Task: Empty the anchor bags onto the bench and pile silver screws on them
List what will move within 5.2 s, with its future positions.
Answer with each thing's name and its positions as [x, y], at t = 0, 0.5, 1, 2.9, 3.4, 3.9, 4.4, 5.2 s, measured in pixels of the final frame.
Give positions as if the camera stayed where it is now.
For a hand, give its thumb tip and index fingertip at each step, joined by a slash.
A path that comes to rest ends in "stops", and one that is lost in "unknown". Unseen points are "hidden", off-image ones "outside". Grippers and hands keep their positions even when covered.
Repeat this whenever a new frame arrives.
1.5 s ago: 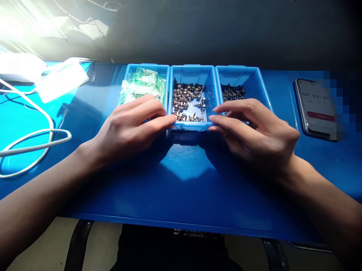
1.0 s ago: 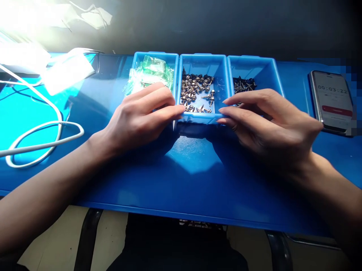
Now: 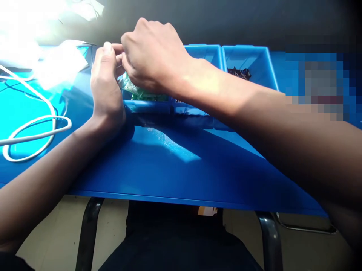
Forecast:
first bunch of green anchor bags: hidden hidden [143, 87] hidden hidden [138, 154] [158, 142] [169, 146]

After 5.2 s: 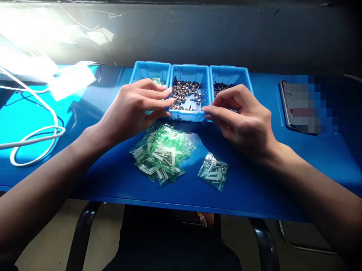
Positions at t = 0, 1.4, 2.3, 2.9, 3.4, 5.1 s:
first bunch of green anchor bags: [164, 152] [170, 142] [181, 144] [177, 146] stops
second bunch of green anchor bags: [157, 81] [157, 81] [157, 81] [157, 81] [149, 96] [135, 87]
left hand: [169, 111]/[175, 104] [145, 137]/[141, 121] [175, 167]/[197, 152] [147, 137]/[158, 114] [152, 119]/[156, 103] unknown
right hand: [212, 115]/[201, 109] [177, 175]/[164, 145] [207, 163]/[200, 143] [215, 147]/[198, 139] [148, 85]/[153, 84] [117, 71]/[138, 70]

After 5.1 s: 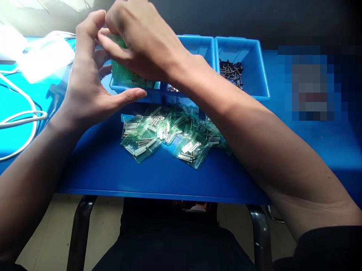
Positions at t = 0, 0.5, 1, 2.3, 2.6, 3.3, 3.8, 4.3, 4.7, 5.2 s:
first bunch of green anchor bags: [173, 135] [173, 135] [173, 135] [173, 135] [173, 135] [173, 135] [191, 155] [194, 152] hidden hidden
second bunch of green anchor bags: [126, 64] [133, 88] [141, 118] [181, 128] [176, 129] [182, 128] [172, 135] [176, 133] [178, 126] [177, 123]

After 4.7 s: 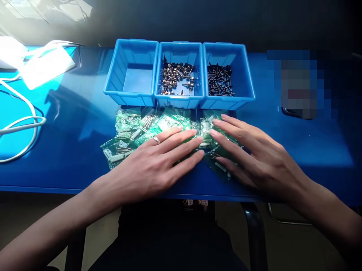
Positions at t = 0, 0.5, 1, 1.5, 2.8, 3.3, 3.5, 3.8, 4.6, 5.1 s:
second bunch of green anchor bags: [170, 126] [168, 124] [162, 128] [179, 137] [164, 139] [171, 142] stops
handful of silver screws: [176, 75] [176, 75] [176, 75] [176, 75] [176, 75] [176, 75] [176, 75] [171, 79] [176, 85] [185, 48]
left hand: [182, 166]/[203, 151] [184, 163]/[202, 144] [202, 160]/[205, 130] [173, 158]/[179, 137] [150, 157]/[156, 124] [136, 128]/[145, 103] [161, 95]/[158, 88] [161, 101]/[159, 90] [163, 104]/[150, 78] [157, 101]/[155, 83]
right hand: [219, 159]/[211, 134] [220, 160]/[218, 130] [219, 170]/[216, 149] [212, 169]/[204, 151] [181, 172]/[173, 130] [185, 126]/[169, 101] [178, 69]/[176, 80] [170, 83]/[178, 83] [158, 94]/[174, 100] [172, 28]/[179, 47]

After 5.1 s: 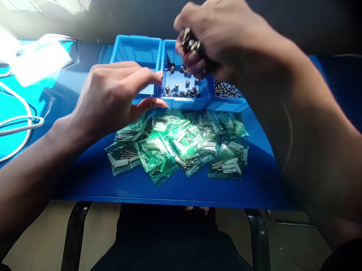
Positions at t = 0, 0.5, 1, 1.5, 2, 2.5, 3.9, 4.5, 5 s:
handful of silver screws: [191, 45] hidden hidden hidden [174, 132] stops
handful of silver screws: [180, 74] [180, 74] [180, 74] [180, 74] [181, 85] [181, 93] hidden [166, 92] [168, 92]
left hand: [160, 102]/[158, 82] [157, 100]/[164, 88] [157, 99]/[162, 88] [159, 103]/[165, 90] [158, 100]/[166, 89] [158, 103]/[165, 92] [159, 105]/[163, 94] [158, 101]/[154, 100] [156, 100]/[158, 98]
right hand: [178, 23]/[185, 43] [164, 46]/[204, 54] [155, 120]/[178, 127] [155, 127]/[166, 130] [160, 51]/[188, 76] [150, 59]/[172, 72] unknown

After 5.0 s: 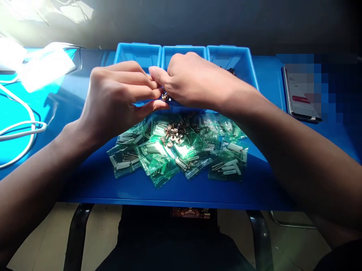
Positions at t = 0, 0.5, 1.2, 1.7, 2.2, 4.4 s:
handful of silver screws: [168, 96] [194, 71] [183, 132] stops
left hand: [157, 104]/[158, 102] [160, 104]/[161, 100] [160, 102]/[156, 102] [161, 106]/[162, 100] [162, 101]/[161, 98] [152, 223]/[168, 215]
right hand: [152, 71]/[171, 94] [166, 62]/[191, 70] [162, 105]/[165, 78] [164, 78]/[197, 86] [169, 77]/[198, 80] unknown

